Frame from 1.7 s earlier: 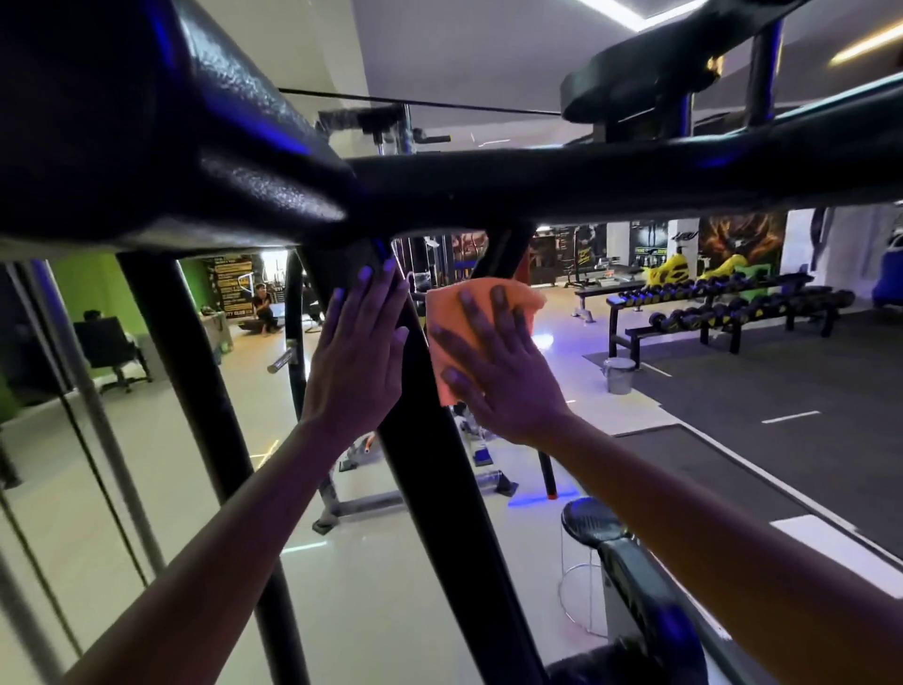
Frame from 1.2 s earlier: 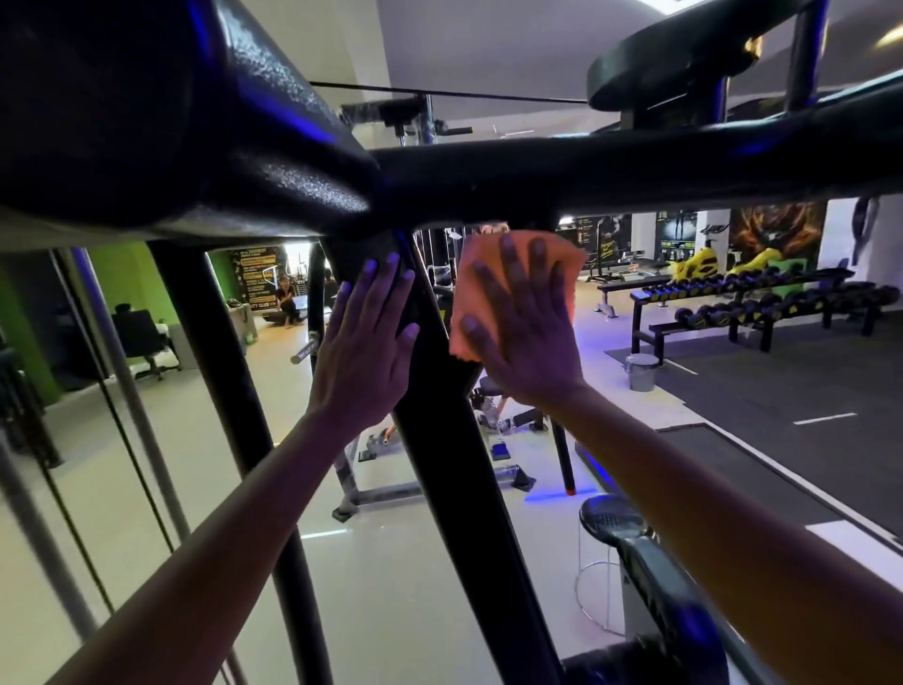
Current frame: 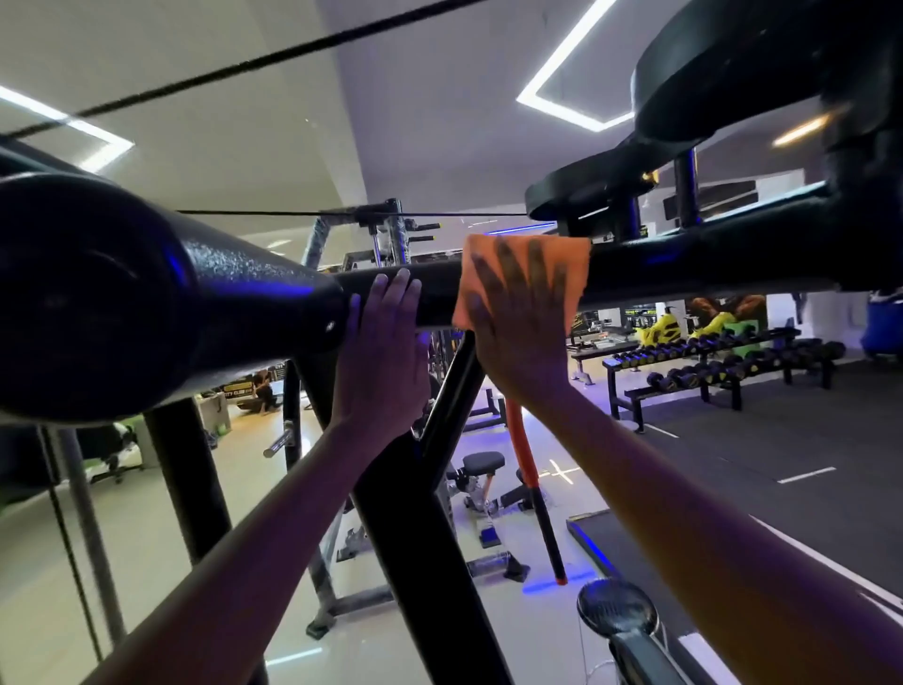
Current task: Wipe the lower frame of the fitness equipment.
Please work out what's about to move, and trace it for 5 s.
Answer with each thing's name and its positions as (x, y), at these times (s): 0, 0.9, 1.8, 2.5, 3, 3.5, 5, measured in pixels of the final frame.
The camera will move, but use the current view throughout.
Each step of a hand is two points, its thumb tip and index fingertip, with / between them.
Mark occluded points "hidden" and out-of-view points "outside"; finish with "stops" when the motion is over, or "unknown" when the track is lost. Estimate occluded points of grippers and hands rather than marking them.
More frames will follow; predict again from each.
orange cleaning cloth: (522, 281) (495, 290) (444, 424) (387, 385) (386, 393) (425, 463) (486, 654)
left hand: (419, 331)/(405, 276) (383, 367)/(383, 301) (350, 419)/(303, 371) (296, 376)/(298, 361) (312, 390)/(292, 368) (344, 467)/(325, 414) (397, 612)/(392, 558)
right hand: (477, 290)/(481, 251) (456, 309)/(457, 262) (412, 456)/(423, 398) (342, 407)/(363, 352) (343, 418)/(367, 363) (376, 486)/(401, 431) outside/(487, 627)

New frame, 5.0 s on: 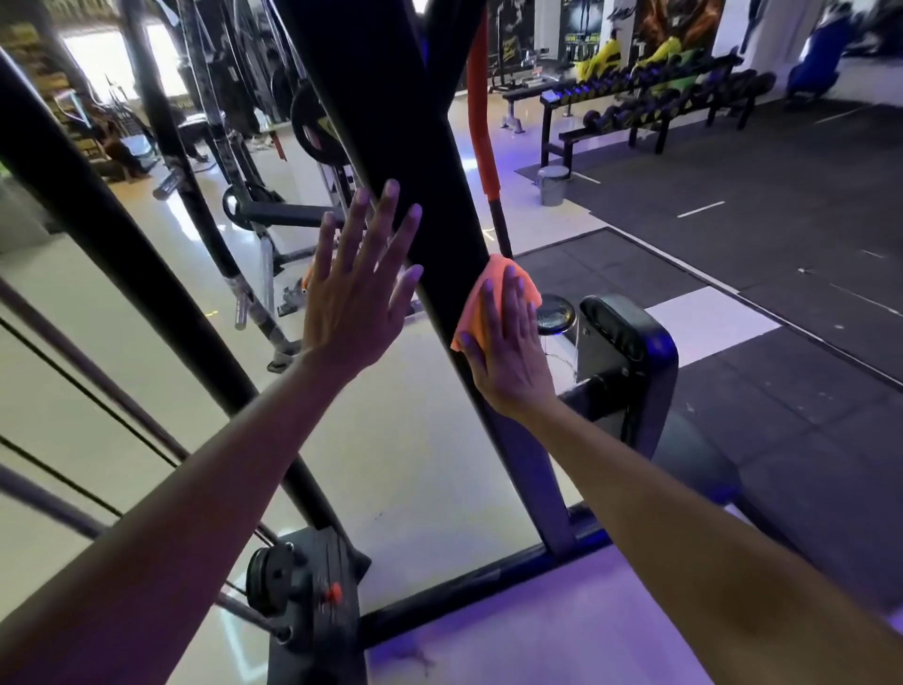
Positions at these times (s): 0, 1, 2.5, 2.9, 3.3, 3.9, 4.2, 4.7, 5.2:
orange cleaning cloth: (497, 301) (508, 350) (589, 418) (582, 425) (576, 434) (570, 436) (575, 434) (567, 435) (545, 475)
left hand: (411, 260)/(398, 200) (454, 347)/(440, 310) (522, 448)/(528, 424) (527, 446)/(533, 424) (530, 447)/(538, 425) (529, 449)/(538, 427) (530, 451)/(534, 429) (507, 451)/(510, 431) (505, 467)/(511, 447)
right hand: (468, 331)/(498, 278) (482, 374)/(511, 332) (563, 429)/(579, 404) (551, 437)/(561, 412) (555, 447)/(557, 424) (556, 445)/(552, 423) (556, 446)/(557, 421) (533, 446)/(545, 420) (518, 490)/(532, 466)

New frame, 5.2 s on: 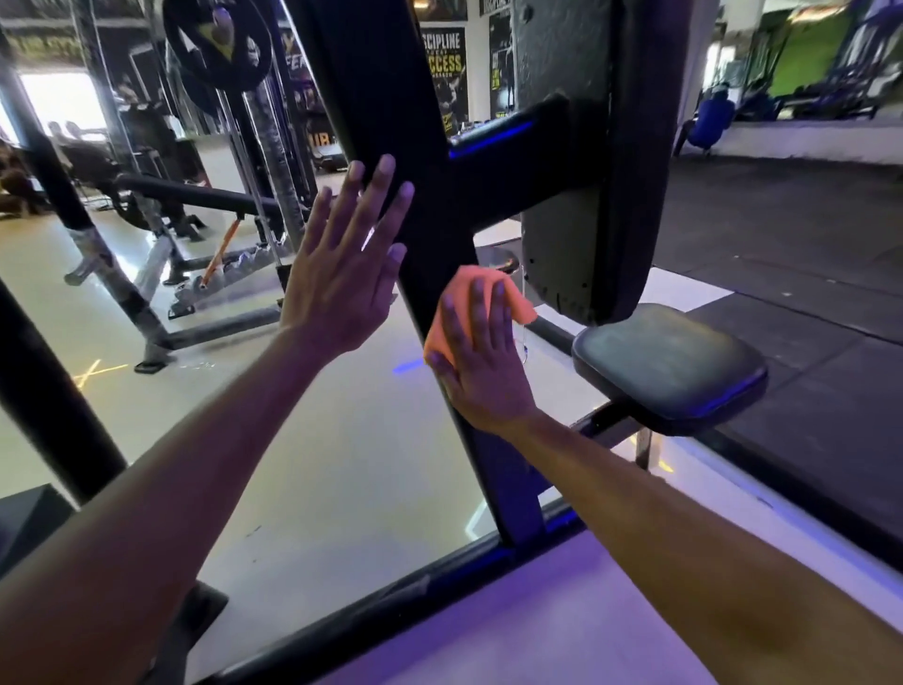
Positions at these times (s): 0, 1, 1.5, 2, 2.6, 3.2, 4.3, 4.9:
orange cleaning cloth: (477, 309) (486, 341) (507, 426) (512, 445) (505, 427) (497, 396) (527, 464) (595, 433)
left hand: (393, 240)/(396, 176) (421, 323)/(403, 276) (443, 370)/(413, 334) (450, 381)/(435, 346) (455, 416)/(453, 380) (438, 399)/(444, 363) (482, 459)/(493, 425) (529, 475)/(536, 445)
right hand: (433, 347)/(453, 291) (454, 364)/(482, 318) (483, 442)/(512, 399) (488, 455)/(522, 415) (481, 443)/(515, 403) (470, 416)/(508, 374) (509, 478)/(532, 440) (574, 461)/(572, 425)

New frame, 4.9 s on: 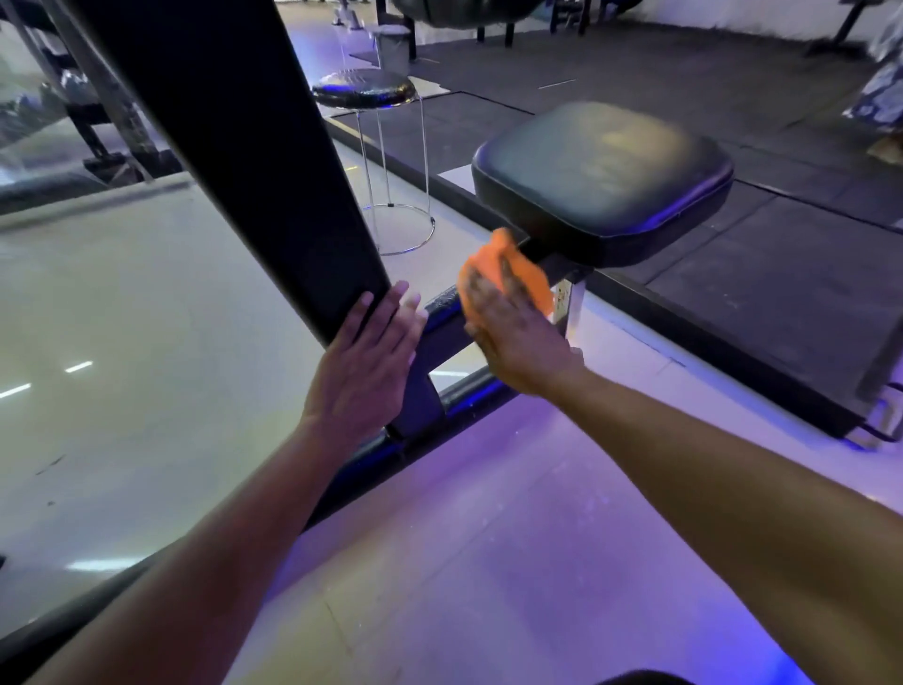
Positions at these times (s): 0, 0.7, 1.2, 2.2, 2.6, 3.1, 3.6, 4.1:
orange cleaning cloth: (504, 280) (509, 277) (522, 284) (450, 314) (387, 311) (395, 326) (414, 341) (423, 418)
left hand: (405, 342)/(416, 297) (417, 357)/(427, 310) (402, 354)/(386, 311) (325, 347)/(317, 299) (296, 307)/(285, 241) (271, 283)/(263, 218) (307, 328)/(300, 275) (351, 387)/(368, 356)
right hand: (474, 320)/(471, 272) (482, 311)/(474, 271) (492, 308)/(515, 264) (411, 320)/(433, 273) (344, 326)/(394, 276) (355, 352)/(401, 299) (372, 370)/(408, 322) (391, 438)/(423, 399)

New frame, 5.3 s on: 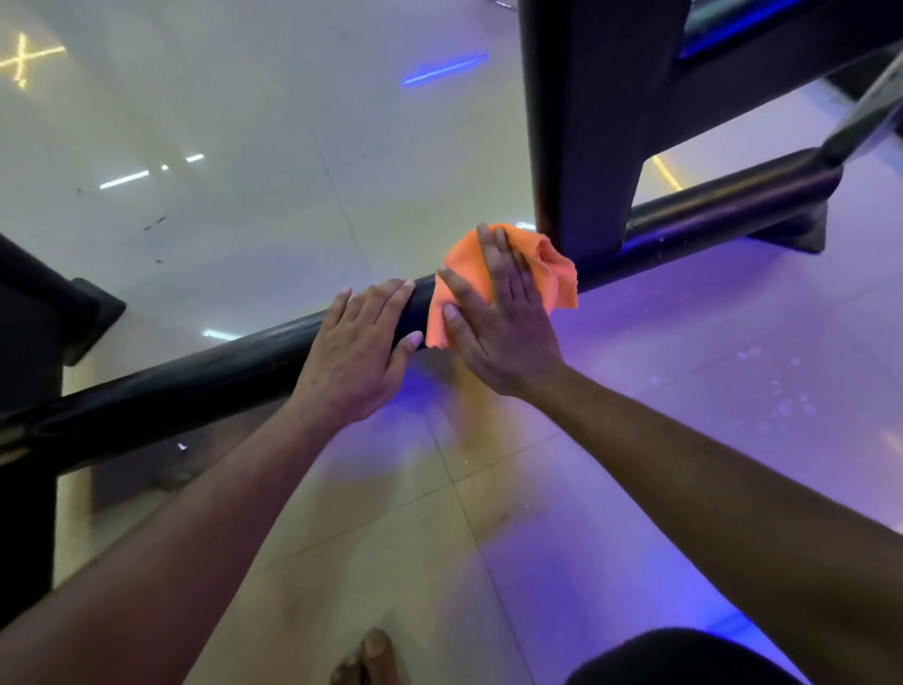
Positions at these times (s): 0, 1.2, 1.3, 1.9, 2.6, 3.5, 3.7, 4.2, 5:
orange cleaning cloth: (498, 278) (434, 302) (475, 285) (346, 331) (271, 352) (218, 368) (178, 387) (109, 402) (158, 388)
left hand: (412, 333)/(403, 282) (307, 361)/(283, 321) (288, 366)/(266, 327) (217, 393)/(196, 354) (162, 409)/(141, 371) (41, 455)/outside (28, 471)/outside (21, 497)/outside (30, 468)/outside
right hand: (453, 304)/(449, 263) (394, 328)/(382, 285) (432, 292)/(434, 261) (305, 365)/(286, 321) (218, 391)/(203, 345) (168, 404)/(157, 359) (122, 423)/(110, 381) (27, 439)/(32, 398) (81, 421)/(80, 380)

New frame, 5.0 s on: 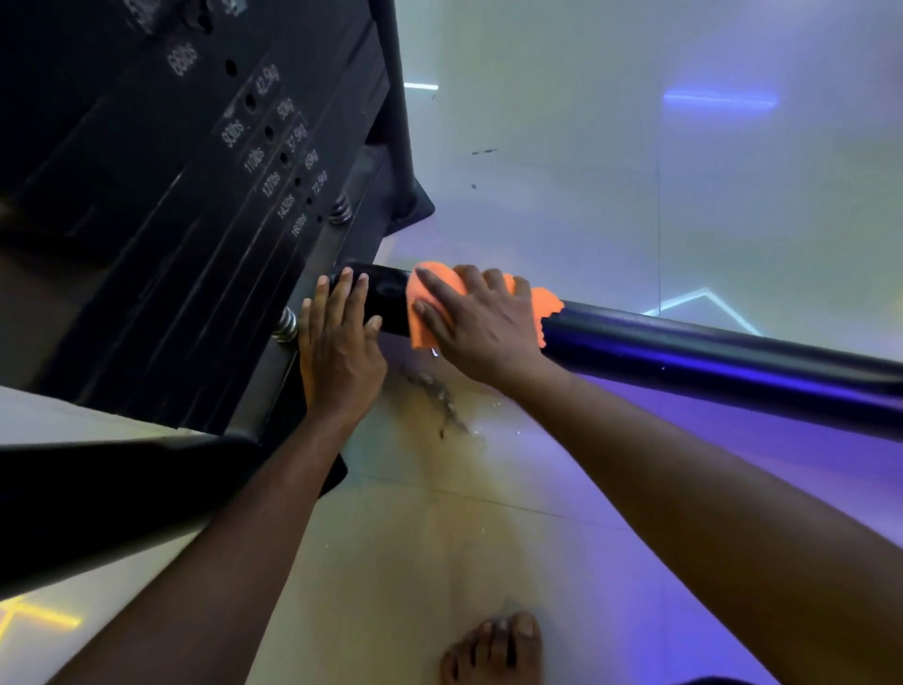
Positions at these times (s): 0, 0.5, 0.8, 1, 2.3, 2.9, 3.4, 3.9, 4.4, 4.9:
orange cleaning cloth: (478, 305) (560, 323) (668, 343) (680, 346) (873, 389) (738, 358) (693, 348) (572, 328) (521, 315) (462, 302)
left hand: (366, 314)/(352, 274) (430, 314)/(426, 279) (513, 324)/(516, 291) (533, 327)/(533, 295) (708, 361)/(707, 323) (588, 343)/(589, 304) (528, 326)/(524, 291) (485, 323)/(481, 287) (409, 333)/(390, 289) (373, 340)/(342, 300)
right hand: (423, 302)/(426, 266) (512, 323)/(511, 286) (616, 331)/(621, 302) (632, 346)/(633, 307) (819, 379)/(840, 336) (694, 351)/(697, 312) (640, 334)/(645, 309) (523, 359)/(515, 314) (482, 342)/(470, 295) (427, 326)/(411, 282)

